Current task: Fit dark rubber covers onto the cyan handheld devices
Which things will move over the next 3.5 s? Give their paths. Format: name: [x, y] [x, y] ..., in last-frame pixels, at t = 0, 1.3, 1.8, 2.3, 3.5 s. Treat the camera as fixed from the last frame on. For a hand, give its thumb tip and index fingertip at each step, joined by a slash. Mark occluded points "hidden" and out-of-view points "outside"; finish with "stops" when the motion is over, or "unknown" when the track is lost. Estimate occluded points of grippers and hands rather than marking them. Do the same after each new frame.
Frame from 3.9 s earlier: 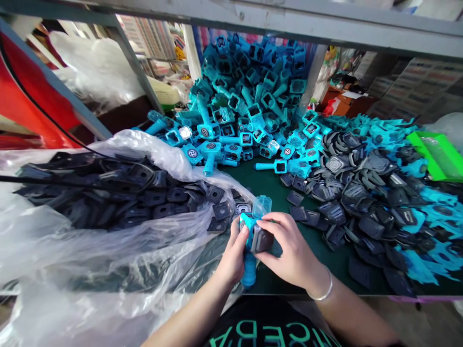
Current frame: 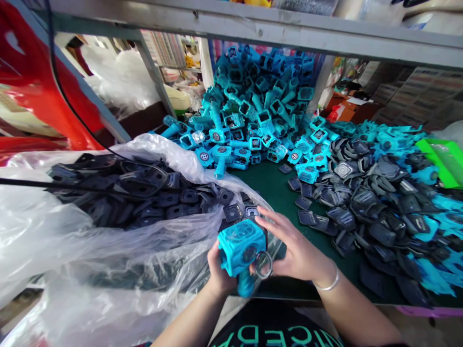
cyan handheld device: [242, 253] [253, 254] [232, 278] [213, 264] [254, 251]
thin black ring: [263, 264] [273, 257] hidden hidden hidden
dark rubber cover with hole: hidden hidden [250, 216] [249, 213] [271, 256]
left hand: [221, 236]/[242, 237] [239, 234]/[261, 249] [209, 258]/[245, 267] [193, 244]/[215, 247] [265, 247]/[254, 220]
right hand: [260, 280]/[256, 221] [270, 257]/[269, 246] [247, 285]/[235, 247] [249, 223]/[247, 216] [261, 260]/[255, 237]

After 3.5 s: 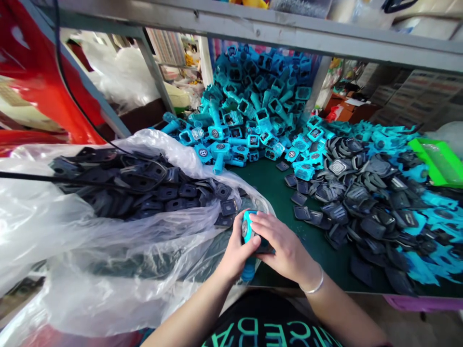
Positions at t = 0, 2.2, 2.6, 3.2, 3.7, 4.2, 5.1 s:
cyan handheld device: [249, 239] hidden [246, 226] [258, 229] [252, 226] [256, 239] [263, 250]
dark rubber cover with hole: [263, 241] hidden [243, 210] [260, 208] [263, 213] [264, 226] [260, 232]
small thin screwdriver: hidden hidden hidden [279, 226] [267, 223] [265, 235] [257, 241]
right hand: [255, 248]/[249, 224] [408, 52]/[400, 65] unknown

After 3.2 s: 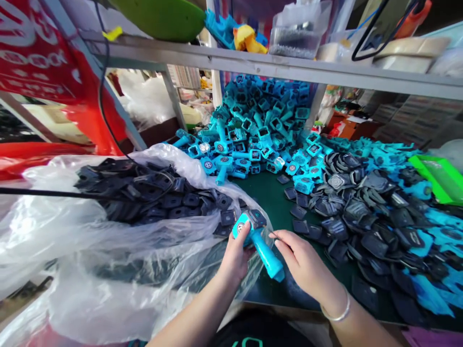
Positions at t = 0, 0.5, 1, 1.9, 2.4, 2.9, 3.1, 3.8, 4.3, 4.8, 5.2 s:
cyan handheld device: [255, 241] [248, 237] [251, 250] [257, 262] [254, 263] [254, 262] [254, 263] [250, 248] [247, 243] [243, 239] [243, 239]
dark rubber cover with hole: [257, 219] [258, 223] [259, 237] [255, 242] [255, 244] [255, 245] [254, 245] [254, 237] [249, 232] [243, 230] [242, 229]
small thin screwdriver: [273, 237] [262, 234] [260, 246] [251, 252] [256, 253] [257, 254] [257, 254] [263, 247] [257, 239] [250, 232] [248, 228]
left hand: [249, 220]/[247, 224] [258, 244]/[237, 236] [259, 262]/[248, 234] [248, 249]/[250, 236] [249, 250]/[248, 237] [250, 252]/[249, 238] [250, 253]/[249, 237] [260, 253]/[248, 232] [254, 246]/[240, 226] [251, 244]/[236, 226] [251, 240]/[235, 225]
right hand: [277, 242]/[268, 237] [268, 247]/[259, 234] [267, 258]/[255, 244] [262, 270]/[249, 252] [268, 267]/[254, 252] [269, 268]/[253, 253] [269, 269]/[254, 255] [271, 258]/[260, 246] [260, 240]/[255, 252] [258, 241]/[256, 245] [252, 233]/[251, 242]

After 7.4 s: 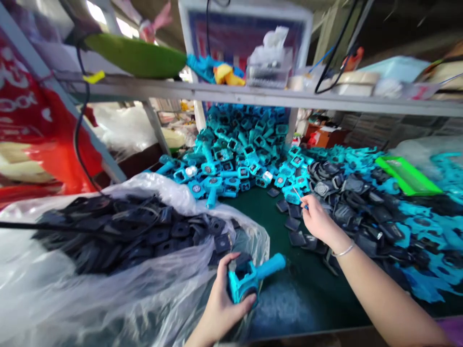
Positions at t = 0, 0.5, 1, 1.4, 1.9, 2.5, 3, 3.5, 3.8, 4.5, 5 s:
cyan handheld device: [250, 279] [250, 275] [249, 270] [264, 286] [238, 297] [176, 329] [186, 329] [247, 278] [251, 275] [258, 265] hidden
dark rubber cover with hole: [242, 263] [240, 257] [238, 251] [258, 260] [234, 236] [292, 212] hidden hidden hidden hidden hidden
dark rubber cover: hidden hidden hidden hidden hidden hidden hidden [270, 261] [263, 267] [261, 283] hidden
right hand: [304, 206]/[298, 202] [354, 102]/[355, 94] [336, 89]/[340, 85] [260, 284]/[245, 246] [230, 249]/[231, 224] [285, 217]/[288, 208] [283, 219]/[282, 217] [259, 279]/[266, 247] [255, 282]/[254, 249] [274, 299]/[259, 239] [235, 216]/[236, 211]

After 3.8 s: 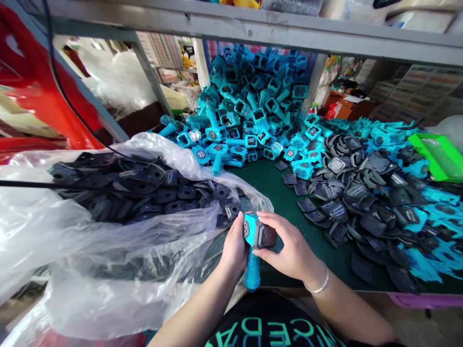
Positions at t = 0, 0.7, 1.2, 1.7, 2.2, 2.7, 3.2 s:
cyan handheld device: [252, 241] [260, 235] hidden hidden hidden hidden hidden
dark rubber cover: [265, 236] [262, 251] hidden hidden hidden hidden hidden
cyan handheld device: [218, 155] [218, 155] [218, 155] [218, 160] [238, 225] [256, 234] [251, 231]
dark rubber cover: hidden hidden hidden hidden [304, 199] [272, 228] [258, 235]
left hand: [241, 212]/[253, 214] [268, 260]/[258, 213] unknown
right hand: [256, 248]/[258, 220] [275, 268]/[264, 210] [240, 186]/[241, 182] [218, 181]/[224, 185] [300, 203]/[299, 201] [265, 237]/[270, 216] [253, 257]/[260, 213]

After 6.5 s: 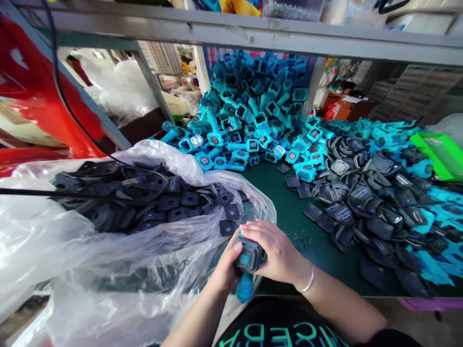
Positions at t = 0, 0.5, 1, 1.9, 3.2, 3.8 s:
cyan handheld device: hidden hidden [242, 164] [241, 270] [217, 256] [221, 251]
dark rubber cover with hole: hidden hidden hidden hidden [231, 213] [240, 223]
right hand: [241, 273]/[237, 233] [246, 168]/[246, 163] [243, 165]/[244, 163] [260, 262]/[250, 255] [235, 213]/[224, 202] [238, 231]/[233, 210]

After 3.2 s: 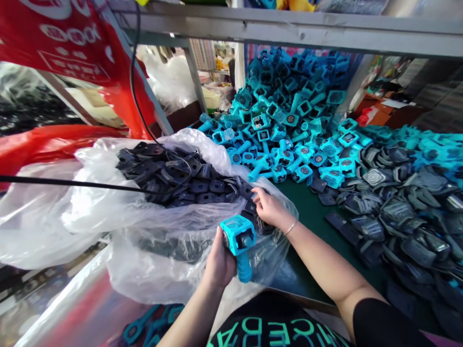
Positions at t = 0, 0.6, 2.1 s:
cyan handheld device: [239, 242] [244, 238] [280, 236]
dark rubber cover with hole: [253, 205] [263, 216] [292, 238]
left hand: [224, 220]/[237, 218] [234, 227]/[239, 216] [295, 242]/[276, 216]
right hand: [257, 206]/[247, 194] [261, 223]/[257, 203] [284, 268]/[286, 217]

